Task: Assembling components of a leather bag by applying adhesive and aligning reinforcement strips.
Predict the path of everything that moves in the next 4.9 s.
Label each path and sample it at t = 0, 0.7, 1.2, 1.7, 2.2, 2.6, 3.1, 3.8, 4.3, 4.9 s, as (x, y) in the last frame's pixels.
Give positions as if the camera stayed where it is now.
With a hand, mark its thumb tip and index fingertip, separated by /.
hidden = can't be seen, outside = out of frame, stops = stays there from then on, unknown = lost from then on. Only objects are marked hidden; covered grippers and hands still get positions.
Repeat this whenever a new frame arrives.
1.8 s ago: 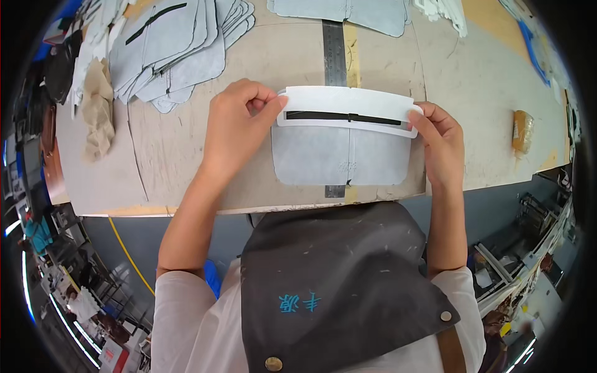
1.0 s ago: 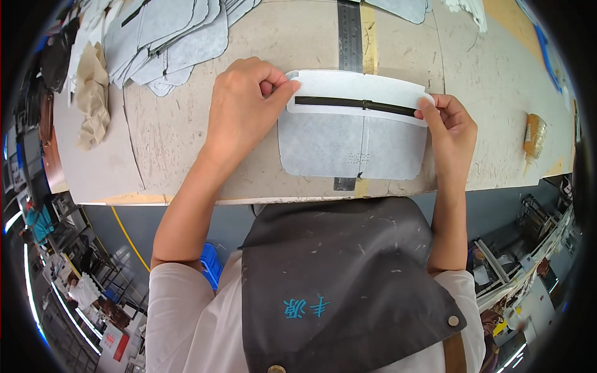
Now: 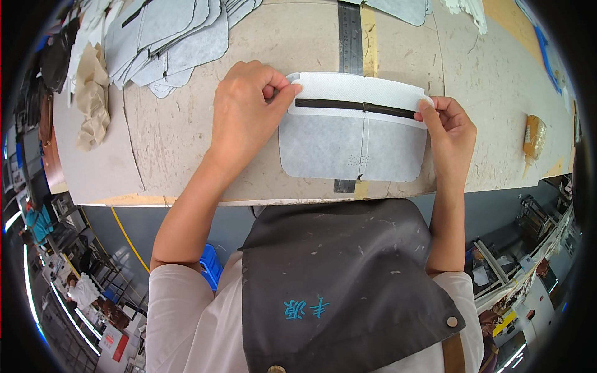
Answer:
left hand: (292, 88)/(279, 89) (293, 91)/(281, 94) (286, 92)/(272, 94) (284, 89)/(271, 92) (286, 90)/(273, 89) (284, 89)/(273, 89) (282, 91)/(271, 90) (280, 107)/(284, 96) (272, 131)/(280, 111) (370, 129)/(377, 117)

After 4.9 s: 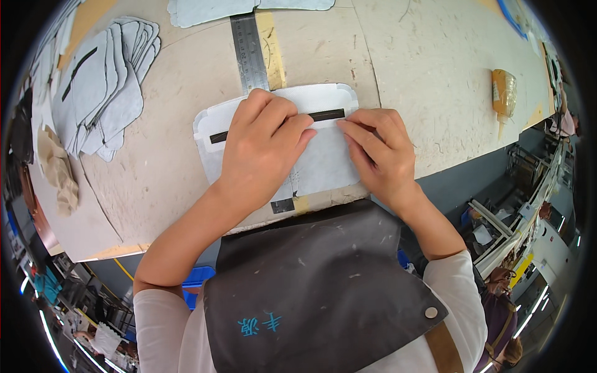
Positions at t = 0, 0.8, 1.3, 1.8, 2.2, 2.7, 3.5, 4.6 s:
white slotted reinforcement strip: (294, 101) (278, 106) (276, 106) (276, 106) (276, 106) (276, 106) (276, 106) (311, 115)
left hand: (303, 135)/(304, 123) (245, 139)/(242, 129) (224, 144)/(222, 137) (246, 171)/(256, 146) (224, 172)/(230, 149) (211, 166)/(217, 149) (204, 145)/(203, 122) (293, 117)/(288, 112)
right hand: (354, 139)/(346, 123) (334, 127)/(337, 116) (310, 143)/(293, 129) (330, 153)/(308, 132) (350, 154)/(336, 129) (355, 150)/(357, 108) (357, 132)/(368, 97) (316, 84)/(315, 69)

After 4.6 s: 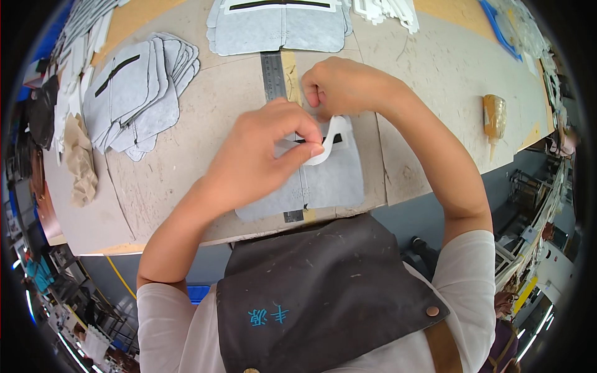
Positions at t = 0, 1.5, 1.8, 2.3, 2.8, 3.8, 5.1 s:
white slotted reinforcement strip: (322, 142) (309, 128) (302, 129) (296, 129) (287, 128) (297, 126) (297, 126)
left hand: (307, 141)/(304, 137) (316, 109)/(317, 85) (309, 112)/(312, 87) (299, 115)/(304, 90) (257, 132)/(256, 110) (290, 183)/(282, 129) (268, 169)/(273, 156)
right hand: (327, 116)/(326, 103) (343, 153)/(334, 139) (341, 155)/(326, 135) (336, 155)/(318, 133) (319, 160)/(293, 138) (310, 170)/(299, 131) (341, 170)/(325, 145)

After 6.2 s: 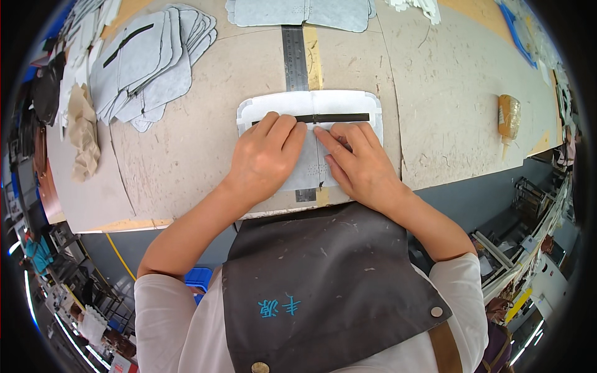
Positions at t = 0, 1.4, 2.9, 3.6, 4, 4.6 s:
white slotted reinforcement strip: (312, 106) (312, 106) (336, 132) (332, 131) stops
grey slotted leather panel: (311, 145) (311, 145) (321, 156) stops
left hand: (289, 144)/(296, 127) (309, 122)/(323, 109) (368, 116)/(352, 117) (373, 113)/(360, 114) (372, 106)/(358, 109) (372, 107)/(360, 110)
right hand: (332, 161)/(321, 134) outside/(423, 316) (372, 137)/(365, 141) (369, 129)/(365, 144) stops

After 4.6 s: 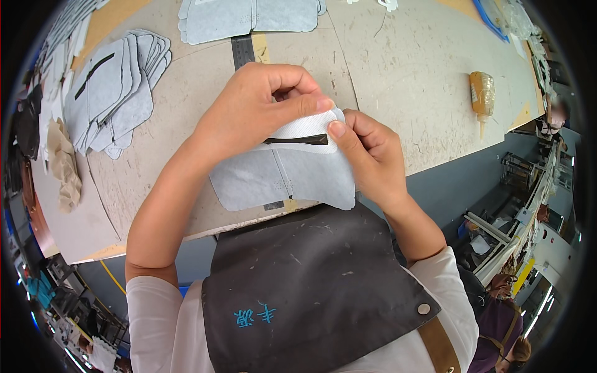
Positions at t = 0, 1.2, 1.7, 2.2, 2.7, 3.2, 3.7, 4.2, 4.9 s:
white slotted reinforcement strip: (291, 131) (291, 133) (297, 104) (270, 105) (262, 105) (262, 105) (271, 103) outside outside
grey slotted leather panel: (283, 159) (282, 160) (299, 139) (275, 139) (273, 142) (273, 142) (278, 138) (234, 9) (243, 16)
bunch of white reinforcement strips: hidden hidden hidden hidden hidden hidden outside outside (406, 53)
left hand: (325, 105)/(315, 110) (323, 108)/(313, 110) (228, 121)/(232, 121) (199, 126)/(198, 112) (306, 163)/(310, 112) (243, 172)/(237, 123) (243, 109)/(237, 98) (282, 16)/(279, 4) (402, 67)/(386, 60)
right hand: (328, 124)/(328, 144) (334, 122)/(320, 133) (375, 94)/(354, 99) (348, 98)/(339, 97) (338, 127)/(323, 102) (335, 125)/(324, 95) (332, 80)/(330, 56) outside (390, 91)/(386, 85)

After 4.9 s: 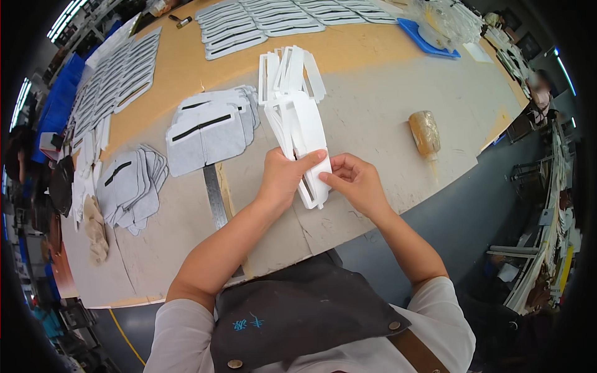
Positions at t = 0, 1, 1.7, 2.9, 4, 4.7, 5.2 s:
bunch of white reinforcement strips: (302, 145) (334, 135) (338, 131) (337, 159) (330, 168) (333, 167) (326, 175)
left hand: (323, 150)/(316, 148) (331, 143)/(330, 144) (337, 141)/(324, 153) (343, 175)/(342, 177) (333, 169)/(342, 175) (349, 193)/(341, 190) (343, 186)/(339, 188)
right hand: (320, 174)/(321, 170) (325, 182)/(325, 174) (325, 177)/(327, 173) (350, 188)/(346, 188) (368, 183)/(361, 185) (353, 200)/(352, 195) (350, 199)/(347, 202)

